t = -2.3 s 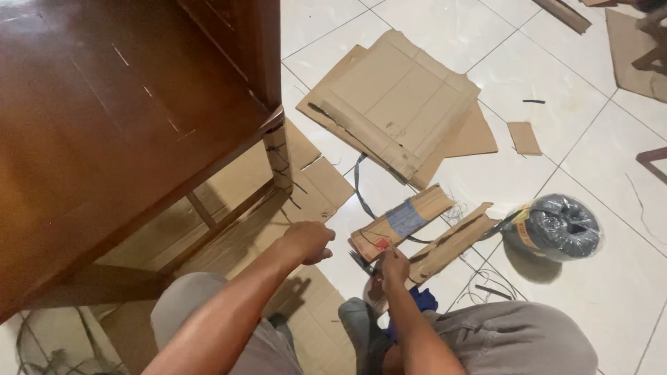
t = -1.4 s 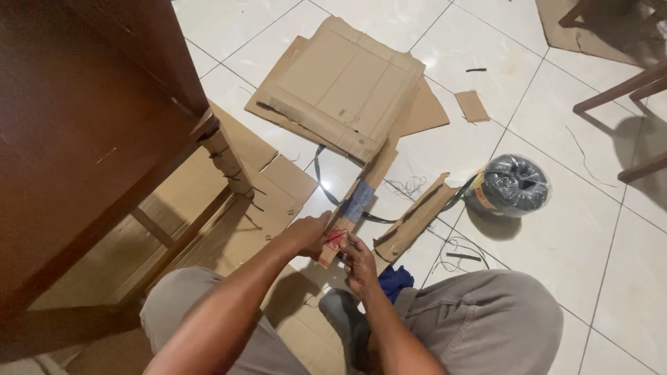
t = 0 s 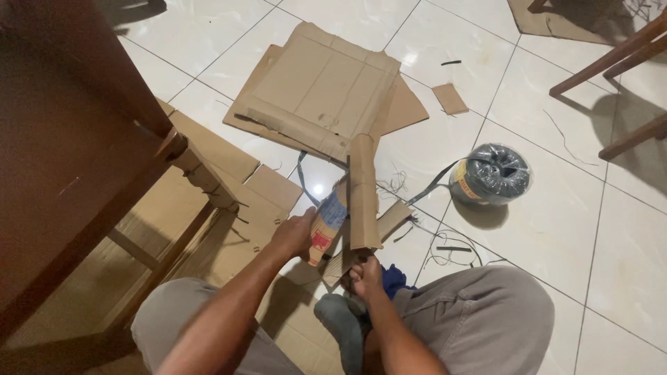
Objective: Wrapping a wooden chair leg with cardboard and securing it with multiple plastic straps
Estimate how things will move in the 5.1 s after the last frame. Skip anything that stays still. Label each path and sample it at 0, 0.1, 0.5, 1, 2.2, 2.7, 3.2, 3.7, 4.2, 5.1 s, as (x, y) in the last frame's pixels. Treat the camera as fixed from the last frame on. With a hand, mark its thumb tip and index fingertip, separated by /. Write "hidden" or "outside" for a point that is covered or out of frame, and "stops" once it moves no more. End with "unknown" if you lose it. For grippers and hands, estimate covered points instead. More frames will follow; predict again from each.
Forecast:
plain brown folded cardboard sleeve: (363, 195) (365, 191) (378, 191) (321, 203) (176, 294) outside outside outside outside outside
cardboard strip with blue and red print: (331, 217) (332, 218) (331, 226) (302, 253) stops
left hand: (306, 262)/(314, 212) (307, 263)/(315, 213) (347, 232)/(336, 202) (330, 204)/(307, 181) (218, 293)/(178, 279) outside outside outside outside outside
right hand: (365, 256)/(366, 257) (368, 259)/(363, 252) (375, 258)/(365, 257) (345, 254)/(345, 250) (225, 281)/(218, 284) outside outside outside outside/(50, 357) outside

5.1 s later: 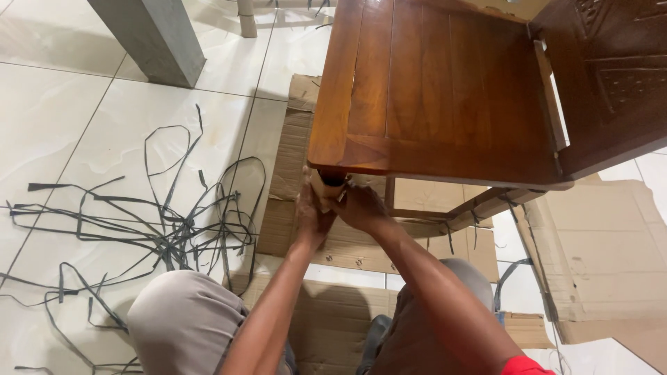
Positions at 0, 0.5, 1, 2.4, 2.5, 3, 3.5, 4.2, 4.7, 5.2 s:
short black plastic strap: hidden hidden hidden hidden hidden hidden hidden hidden (340, 191) (330, 218)
left hand: (341, 204)/(309, 166) (331, 195)/(313, 165) (333, 192)/(327, 165) (350, 200)/(337, 171) (349, 200)/(335, 171) (352, 200)/(336, 171) (298, 152)/(330, 148) (309, 163)/(314, 164) (312, 189)/(315, 192) (329, 207)/(328, 210)
right hand: (324, 199)/(340, 198) (323, 192)/(343, 202) (317, 190)/(340, 187) (357, 176)/(357, 168) (355, 176)/(356, 168) (379, 190)/(379, 182) (358, 188)/(358, 181) (353, 181)/(354, 176) (346, 197)/(345, 196) (331, 241)/(326, 236)

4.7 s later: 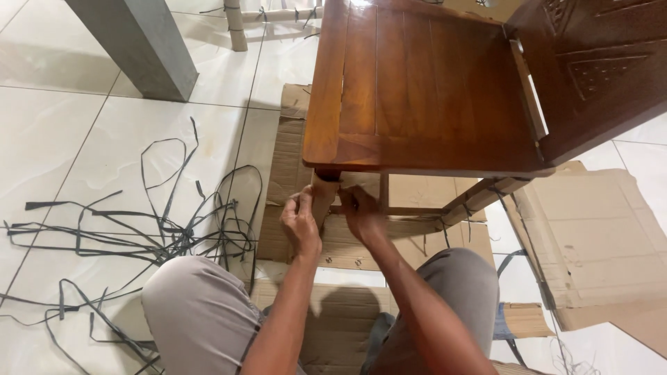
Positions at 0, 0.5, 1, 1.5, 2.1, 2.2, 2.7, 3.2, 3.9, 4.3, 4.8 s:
short black plastic strap: (336, 191) (327, 216) (327, 220) (329, 213) (329, 214) (330, 213) (335, 204) (334, 201) (334, 200) (333, 198) (334, 193)
left hand: (309, 189)/(312, 192) (326, 206)/(325, 209) (328, 211)/(328, 214) (330, 213)/(334, 219) (333, 223)/(338, 222) (332, 221)/(337, 220) (329, 209)/(332, 210) (334, 206)/(337, 206) (332, 204)/(334, 208) (336, 206)/(335, 208) (333, 196)/(331, 198)
right hand: (342, 196)/(341, 196) (328, 238)/(323, 234) (325, 247)/(324, 247) (341, 210)/(337, 202) (331, 206)/(330, 200) (334, 207)/(333, 203) (356, 213)/(355, 220) (354, 211)/(351, 203) (348, 207)/(343, 206) (350, 205)/(339, 204) (343, 202)/(340, 200)

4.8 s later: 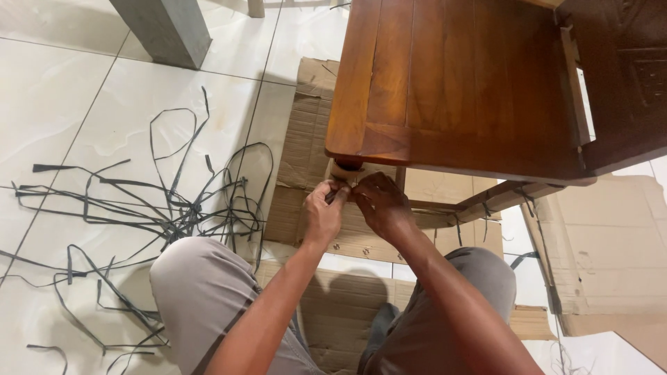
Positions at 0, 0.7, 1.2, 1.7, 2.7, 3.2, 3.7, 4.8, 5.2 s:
left hand: (346, 191)/(343, 193) (344, 193)/(337, 189) (339, 204)/(336, 201) (347, 197)/(343, 194) (334, 191)/(332, 187) (333, 185)/(334, 183) (338, 186)/(338, 184) (353, 194)/(356, 192) (350, 191)/(352, 194)
right hand: (356, 198)/(353, 196) (353, 193)/(351, 193) (353, 198)/(349, 196) (355, 199)/(356, 202) (365, 183)/(363, 178) (350, 184)/(349, 185) (359, 184)/(358, 184) (362, 178)/(360, 179) (360, 186)/(357, 178)

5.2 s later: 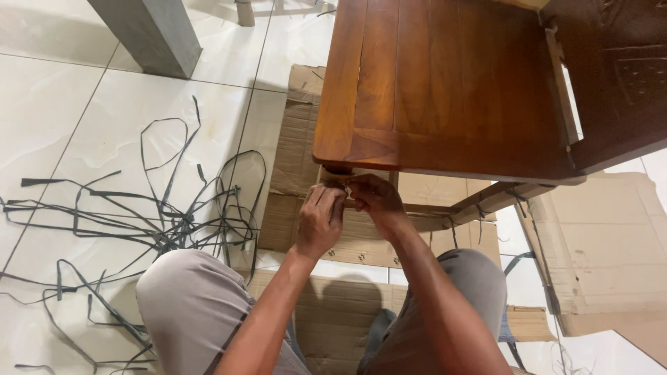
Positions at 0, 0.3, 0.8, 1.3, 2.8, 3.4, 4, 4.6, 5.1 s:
left hand: (344, 196)/(347, 199) (342, 193)/(341, 195) (341, 194)/(344, 194) (337, 189)/(339, 194) (338, 188)/(337, 190) (337, 192)/(338, 198) (336, 189)/(335, 193) stops

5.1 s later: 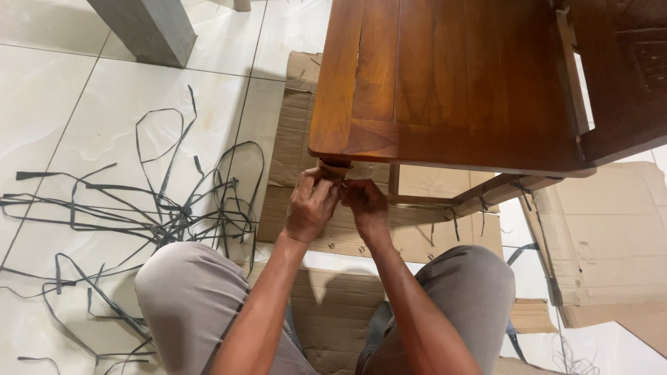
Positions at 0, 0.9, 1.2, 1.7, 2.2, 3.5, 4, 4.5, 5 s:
plain brown folded cardboard sleeve: (331, 174) (331, 174) (331, 174) (331, 174) (331, 174) (330, 195) stops
left hand: (335, 183)/(334, 186) (335, 179)/(336, 181) (336, 182)/(336, 182) (341, 183)/(343, 184) (340, 182)/(340, 186) (344, 190)/(318, 165) (353, 233)/(336, 231) (372, 251)/(368, 244) (314, 252)/(310, 251)
right hand: (347, 192)/(347, 185) (349, 193)/(349, 194) (356, 195)/(355, 196) (353, 200)/(351, 199) (354, 201)/(351, 200) (352, 233)/(353, 236) (380, 254)/(381, 254) (390, 265)/(391, 265) (324, 264)/(324, 262)

